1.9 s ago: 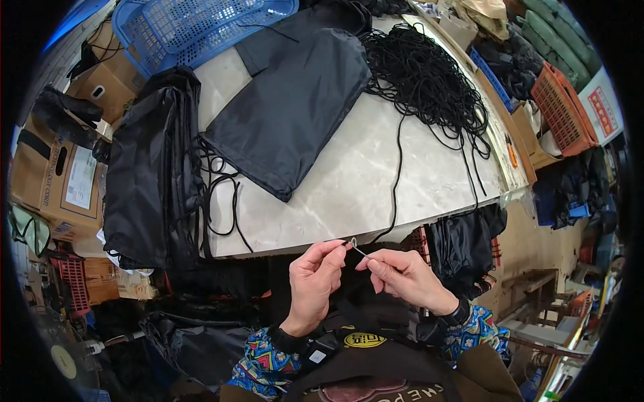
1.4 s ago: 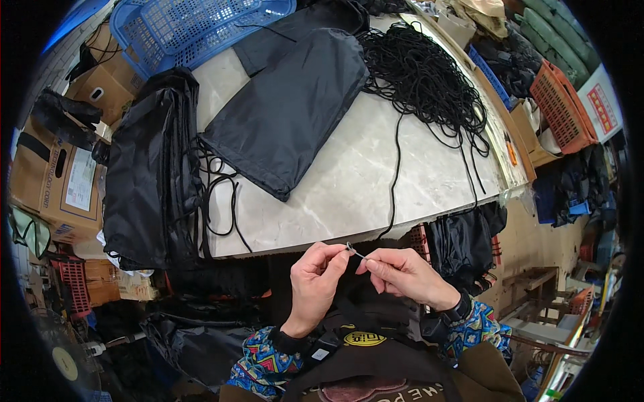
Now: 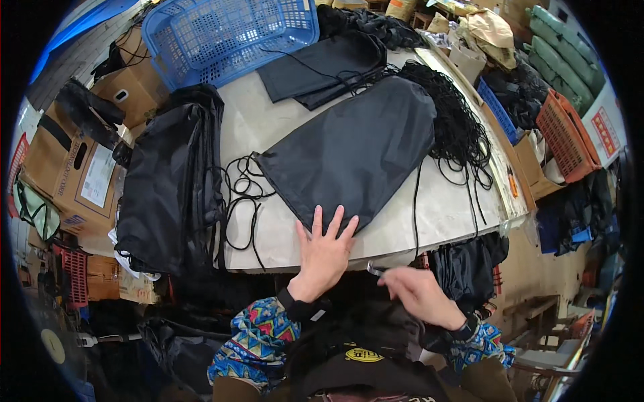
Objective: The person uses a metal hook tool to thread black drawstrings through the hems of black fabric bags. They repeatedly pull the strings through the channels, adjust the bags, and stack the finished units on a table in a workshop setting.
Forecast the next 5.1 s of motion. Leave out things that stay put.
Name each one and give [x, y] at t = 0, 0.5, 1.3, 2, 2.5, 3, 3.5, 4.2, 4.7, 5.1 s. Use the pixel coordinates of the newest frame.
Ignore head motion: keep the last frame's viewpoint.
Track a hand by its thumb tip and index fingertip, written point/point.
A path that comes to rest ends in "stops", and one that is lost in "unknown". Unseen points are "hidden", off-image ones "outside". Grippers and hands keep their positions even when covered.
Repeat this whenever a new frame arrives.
metal hook tool: [377, 271] [385, 253] [385, 241] [374, 257] [443, 254] [444, 250] [403, 253] [497, 231] [571, 202] [510, 197]
black fabric bag: [347, 156] [348, 162] [367, 167] [361, 167] [336, 150] [346, 154] [378, 168] [384, 150] [456, 141] [364, 141]
black drawstring: [416, 216] [421, 221] [427, 217] [426, 215] [396, 237] [417, 234] [439, 210] [452, 199] [547, 203] [461, 273]
left hand: [349, 238]/[348, 214] [342, 239]/[335, 248] [361, 243]/[364, 253] [367, 243]/[366, 248] [342, 221]/[346, 228] [336, 199]/[352, 218] [383, 217]/[390, 253] [410, 220]/[398, 244] [381, 225]/[380, 218] [316, 205]/[306, 201]
right hand: [393, 286]/[387, 281] [385, 267]/[384, 264] [384, 258]/[388, 247] [383, 268]/[387, 268] [449, 266]/[445, 254] [448, 261]/[449, 251] [412, 256]/[412, 251] [425, 242]/[425, 236] [555, 206]/[545, 187] [588, 266]/[584, 259]

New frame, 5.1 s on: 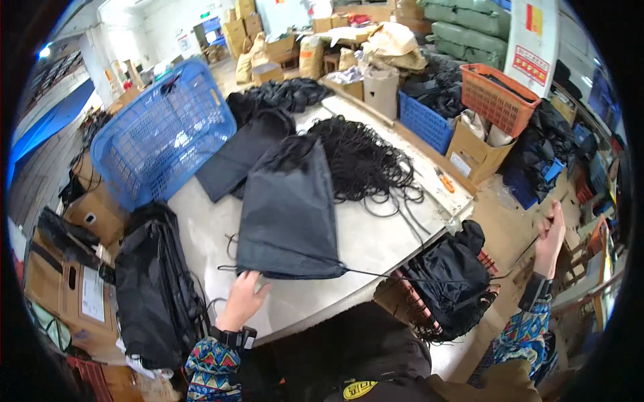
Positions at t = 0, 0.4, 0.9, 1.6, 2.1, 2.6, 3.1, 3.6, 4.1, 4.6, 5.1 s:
metal hook tool: [415, 210] [380, 224] [347, 236] [342, 274] [368, 255] [366, 313] [362, 309] [383, 311] [366, 300] [269, 175] [331, 210]
black fabric bag: [289, 213] [307, 210] [326, 203] [316, 243] [318, 243] [336, 236] [322, 238] [280, 256] [286, 242] [328, 238] [316, 307]
black drawstring: [433, 280] [354, 281] [252, 301] [245, 297] [248, 305] [254, 301] [252, 302] [264, 303] [293, 275] [277, 185] [324, 220]
left hand: [269, 278]/[262, 278] [338, 268]/[328, 248] [308, 313]/[313, 305] [309, 318]/[307, 314] [329, 308]/[335, 312] [341, 298]/[342, 302] [341, 299]/[342, 303] [305, 274]/[317, 280] [328, 271]/[336, 287] [339, 287]/[340, 289] [254, 332]/[252, 324]
right hand: [558, 202]/[552, 199] [388, 211]/[382, 218] [349, 246]/[345, 247] [348, 282]/[346, 290] [368, 267]/[365, 270] [377, 325]/[376, 318] [371, 321]/[367, 311] [398, 319]/[393, 317] [377, 308]/[372, 315] [352, 313]/[349, 317] [337, 232]/[328, 220]

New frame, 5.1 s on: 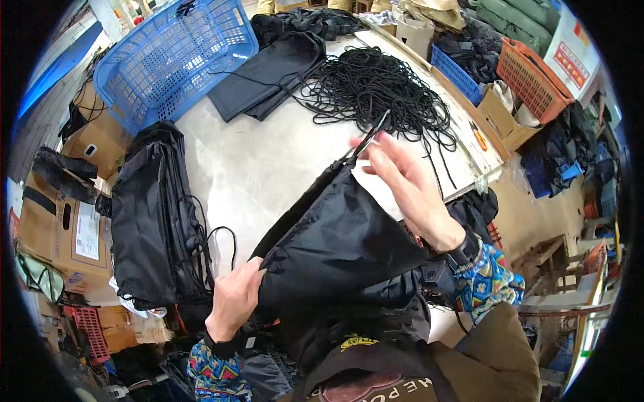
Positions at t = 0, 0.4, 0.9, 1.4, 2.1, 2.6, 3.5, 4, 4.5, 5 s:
metal hook tool: [372, 134] [550, 116] hidden hidden hidden hidden hidden [386, 179] [474, 137] [466, 174]
black fabric bag: [337, 246] [284, 275] [315, 257] [250, 319] [142, 225] [140, 236] [156, 201] [139, 223] stops
black drawstring: [362, 144] [415, 172] [417, 171] [298, 242] hidden hidden hidden hidden hidden hidden
black drawstring: hidden hidden hidden hidden [444, 164] [440, 160] [442, 168] [373, 150] [404, 181] [420, 210]
left hand: [259, 270]/[257, 261] [224, 267]/[215, 271] [348, 183]/[327, 175] [113, 313]/[118, 309] [79, 296]/[90, 299] [166, 203]/[158, 186] [140, 174]/[141, 171] [373, 179]/[385, 184] [125, 266]/[134, 272] [364, 204]/[361, 199]
right hand: [376, 159]/[366, 145] [554, 109]/[539, 96] [527, 140]/[520, 125] [488, 146]/[487, 144] [457, 170]/[455, 168] [441, 180]/[438, 177] [445, 188]/[452, 188] [378, 162]/[379, 169] [458, 147]/[460, 151] [464, 185]/[469, 190]

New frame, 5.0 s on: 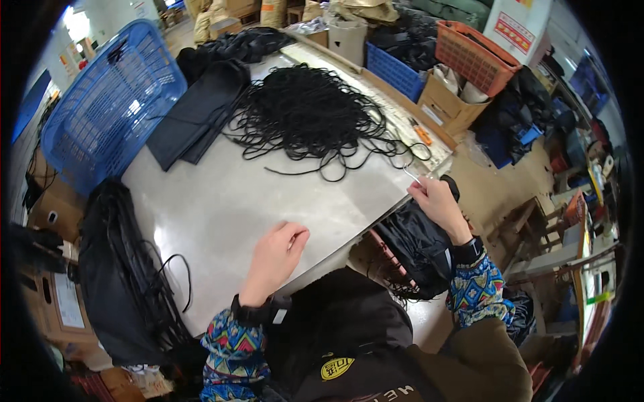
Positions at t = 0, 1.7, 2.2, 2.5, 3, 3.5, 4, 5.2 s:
metal hook tool: [412, 176] [299, 279] [299, 287] [300, 294] [302, 349] [298, 272] [319, 241] [320, 266]
black fabric bag: [196, 113] [196, 113] [196, 113] [196, 113] [196, 113] [196, 113] [196, 113] [259, 216]
black drawstring: [367, 226] [339, 216] [342, 217] [341, 220] [271, 231] [299, 197] [307, 195] [340, 219]
black drawstring: [194, 124] [194, 124] [194, 124] [194, 124] [194, 124] [194, 124] [269, 101] hidden
left hand: [305, 233]/[303, 228] [269, 294]/[276, 290] [275, 295]/[281, 292] [273, 293]/[283, 289] [244, 247]/[252, 245] [255, 163]/[256, 173] [262, 103]/[262, 105] [249, 312]/[248, 309]
right hand: [412, 188]/[419, 190] [323, 288]/[314, 287] [326, 289]/[315, 282] [325, 293]/[311, 285] [335, 335]/[316, 335] [318, 270]/[310, 270] [329, 241]/[327, 242] [338, 277]/[331, 279]

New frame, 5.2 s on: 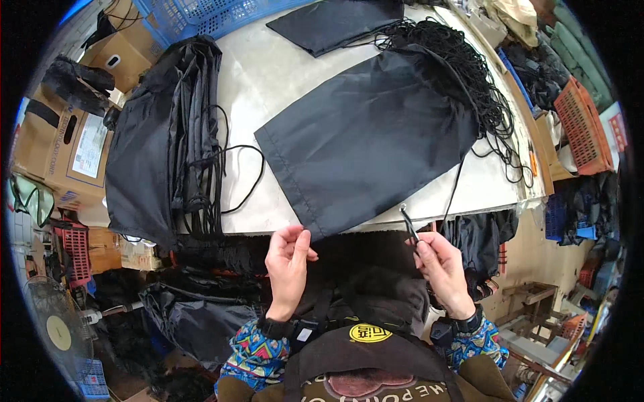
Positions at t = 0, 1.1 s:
metal hook tool: [410, 224] [392, 225]
black fabric bag: [367, 141] [395, 141]
left hand: [306, 234]/[303, 231] [381, 239]/[380, 233]
right hand: [421, 245]/[411, 243] [386, 247]/[384, 242]

